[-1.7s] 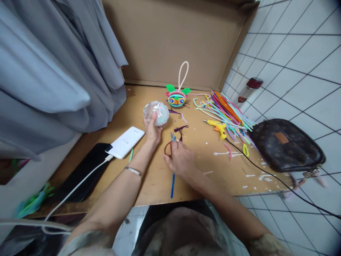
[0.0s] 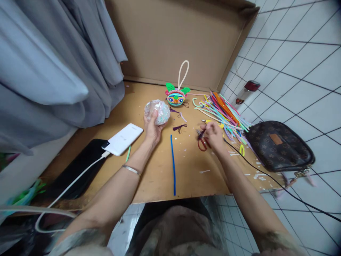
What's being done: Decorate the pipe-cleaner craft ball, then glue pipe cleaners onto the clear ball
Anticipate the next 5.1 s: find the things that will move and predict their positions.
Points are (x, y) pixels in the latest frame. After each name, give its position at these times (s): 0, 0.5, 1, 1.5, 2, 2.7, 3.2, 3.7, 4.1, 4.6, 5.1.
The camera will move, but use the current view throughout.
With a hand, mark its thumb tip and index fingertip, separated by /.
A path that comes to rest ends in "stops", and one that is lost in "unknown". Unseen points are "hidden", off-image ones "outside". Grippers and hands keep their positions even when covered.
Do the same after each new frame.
blue pipe cleaner: (174, 165) (174, 165) (174, 165) (174, 165) (174, 165) (174, 165) (174, 165) (180, 140) (183, 139) (211, 124) (224, 117)
purple tassel: (178, 128) (176, 127) (174, 137) (171, 151) (184, 122) (180, 130) (208, 150) (167, 158) stops
purple tassel: (174, 110) (174, 110) (173, 113) (170, 146) (187, 114) (181, 127) (206, 141) (168, 153) stops
short pale pink pipe cleaner: (183, 117) (183, 117) (183, 117) (183, 117) (183, 117) (174, 124) (193, 134) (162, 137) stops
right hand: (206, 125)/(202, 127) (180, 124)/(177, 124) (177, 114)/(175, 112) (171, 151)/(174, 150) (184, 116)/(185, 119) (184, 133)/(179, 130) (201, 145)/(199, 143) (190, 142)/(188, 144) (195, 142)/(190, 140) (216, 129)/(215, 129) (216, 131)/(220, 132)

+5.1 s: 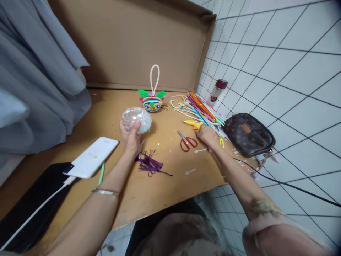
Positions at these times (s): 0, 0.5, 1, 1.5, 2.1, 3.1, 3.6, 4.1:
clear plastic ball: (136, 121) (138, 122) (137, 122) (139, 121) (139, 121) (137, 121) (129, 118) (128, 118)
yellow glue gun: (195, 124) (210, 102) (197, 123) (200, 117) (189, 117) (191, 126) (193, 128) (193, 128)
short pale pink pipe cleaner: (142, 145) (142, 145) (142, 145) (142, 145) (142, 145) (142, 145) (142, 145) (148, 134)
left hand: (140, 121)/(126, 113) (141, 122)/(128, 115) (140, 121)/(128, 115) (141, 121)/(130, 115) (142, 121)/(132, 116) (139, 121)/(129, 115) (130, 118)/(119, 112) (129, 117)/(117, 112)
right hand: (197, 130)/(201, 130) (209, 111)/(210, 116) (202, 127)/(204, 126) (202, 124)/(203, 125) (193, 123)/(194, 123) (196, 131)/(198, 128) (153, 147)/(150, 148) (157, 135)/(153, 136)

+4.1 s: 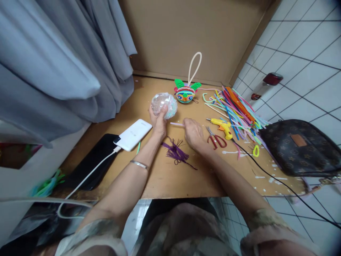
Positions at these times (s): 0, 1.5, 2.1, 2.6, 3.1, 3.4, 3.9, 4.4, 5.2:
clear plastic ball: (164, 106) (182, 113) (197, 114) (199, 118) (197, 119) (195, 118) (197, 121) stops
short pale pink pipe cleaner: (177, 124) (198, 114) hidden hidden hidden hidden hidden hidden hidden
left hand: (166, 105)/(155, 99) (185, 115)/(175, 104) (196, 112)/(190, 105) (202, 125)/(191, 109) (202, 126)/(191, 108) (196, 118)/(190, 109) (193, 117)/(190, 112) (185, 107)/(196, 114) (195, 115)/(191, 112)
right hand: (186, 127)/(181, 127) (197, 114)/(197, 110) (193, 125)/(205, 105) (204, 118)/(203, 107) (206, 114)/(201, 111) (205, 116)/(201, 111) (202, 118)/(202, 109) (199, 122)/(199, 106) (203, 117)/(201, 108)

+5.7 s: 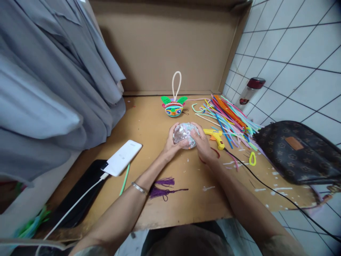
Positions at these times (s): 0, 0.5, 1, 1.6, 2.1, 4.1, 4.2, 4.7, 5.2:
clear plastic ball: (185, 135) (185, 136) (189, 136) (188, 137) (188, 137) (189, 141) (189, 141) (187, 137) (187, 137)
left hand: (188, 142)/(179, 124) (189, 141)/(181, 124) (188, 141)/(185, 124) (189, 142)/(185, 125) (189, 142)/(185, 125) (180, 132)/(188, 130) (180, 132)/(187, 131) (188, 145)/(182, 123) (194, 150)/(185, 127)
right hand: (190, 129)/(188, 123) (191, 128)/(188, 124) (192, 128)/(192, 124) (193, 127)/(192, 125) (193, 127)/(191, 127) (194, 129)/(189, 128) (193, 128)/(189, 127) (185, 137)/(187, 122) (185, 142)/(185, 126)

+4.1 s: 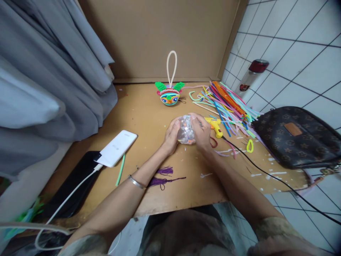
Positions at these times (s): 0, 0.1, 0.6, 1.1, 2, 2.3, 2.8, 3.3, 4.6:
left hand: (177, 120)/(185, 119) (177, 120)/(184, 119) (186, 133)/(179, 110) (192, 138)/(182, 114) (191, 140)/(182, 114) (191, 140)/(183, 113) (193, 142)/(182, 112) (191, 141)/(180, 113) (181, 126)/(178, 112)
right hand: (192, 116)/(187, 116) (191, 115)/(187, 115) (182, 124)/(185, 109) (182, 130)/(182, 113) (181, 128)/(181, 113) (184, 124)/(182, 114) (182, 130)/(182, 115) (181, 128)/(179, 114) (190, 115)/(186, 107)

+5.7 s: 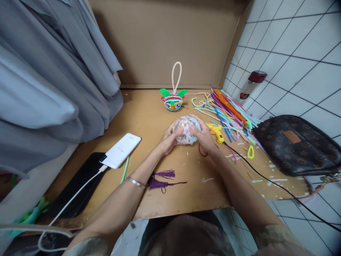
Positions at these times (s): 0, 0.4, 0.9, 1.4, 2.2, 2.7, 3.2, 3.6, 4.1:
clear plastic ball: (187, 130) (187, 130) (187, 130) (187, 129) (187, 130) (186, 128) (186, 125) (178, 124) (186, 126)
left hand: (184, 128)/(184, 119) (183, 129)/(184, 119) (184, 127)/(184, 120) (182, 128)/(183, 119) (187, 135)/(182, 118) (190, 144)/(185, 122) (179, 127)/(177, 115) (187, 134)/(173, 114) (188, 140)/(175, 113)
right hand: (188, 126)/(188, 113) (188, 126)/(188, 114) (189, 126)/(188, 114) (189, 124)/(189, 113) (187, 133)/(186, 115) (179, 137)/(187, 115) (181, 137)/(190, 117) (178, 139)/(185, 115) (183, 132)/(191, 115)

